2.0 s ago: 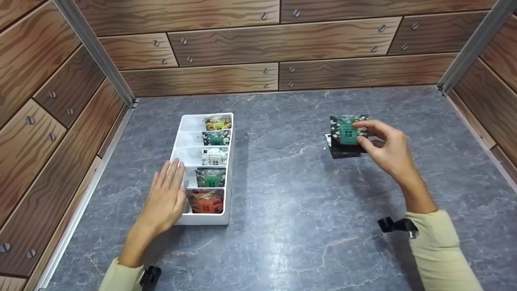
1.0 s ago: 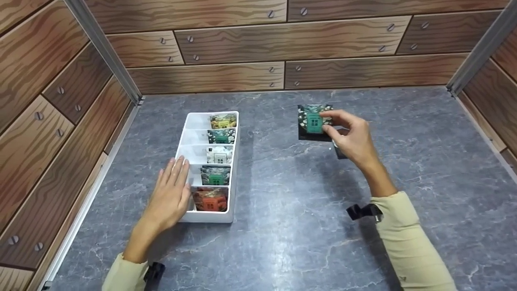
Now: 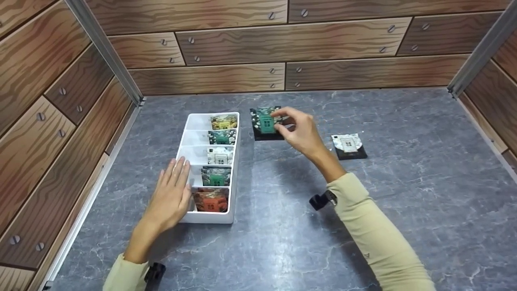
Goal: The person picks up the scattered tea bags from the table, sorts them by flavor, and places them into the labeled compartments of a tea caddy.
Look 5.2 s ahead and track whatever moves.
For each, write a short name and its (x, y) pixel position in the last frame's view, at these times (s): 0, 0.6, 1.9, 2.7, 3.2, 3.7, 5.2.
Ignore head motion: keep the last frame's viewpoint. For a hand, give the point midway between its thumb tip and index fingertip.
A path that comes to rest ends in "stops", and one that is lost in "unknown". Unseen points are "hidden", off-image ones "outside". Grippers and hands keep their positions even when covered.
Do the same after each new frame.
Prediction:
green floral tea bag: (267, 124) (241, 121) (221, 131) (221, 138) stops
right hand: (280, 126) (256, 124) (236, 133) (278, 130) (316, 131) (348, 131) (354, 151)

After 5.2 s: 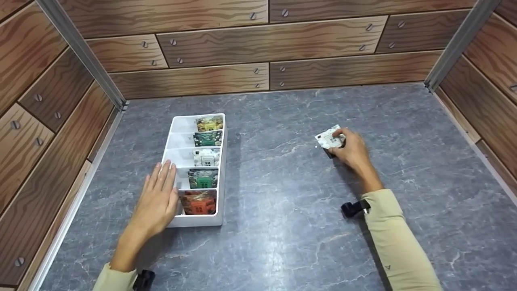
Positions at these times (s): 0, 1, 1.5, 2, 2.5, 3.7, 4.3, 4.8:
white and black tea bag: (331, 140) (336, 136) (334, 130) (325, 125) (305, 130) (238, 135) (210, 135) (203, 146)
right hand: (338, 147) (341, 140) (340, 132) (334, 129) (316, 132) (251, 135) (227, 138) (219, 145)

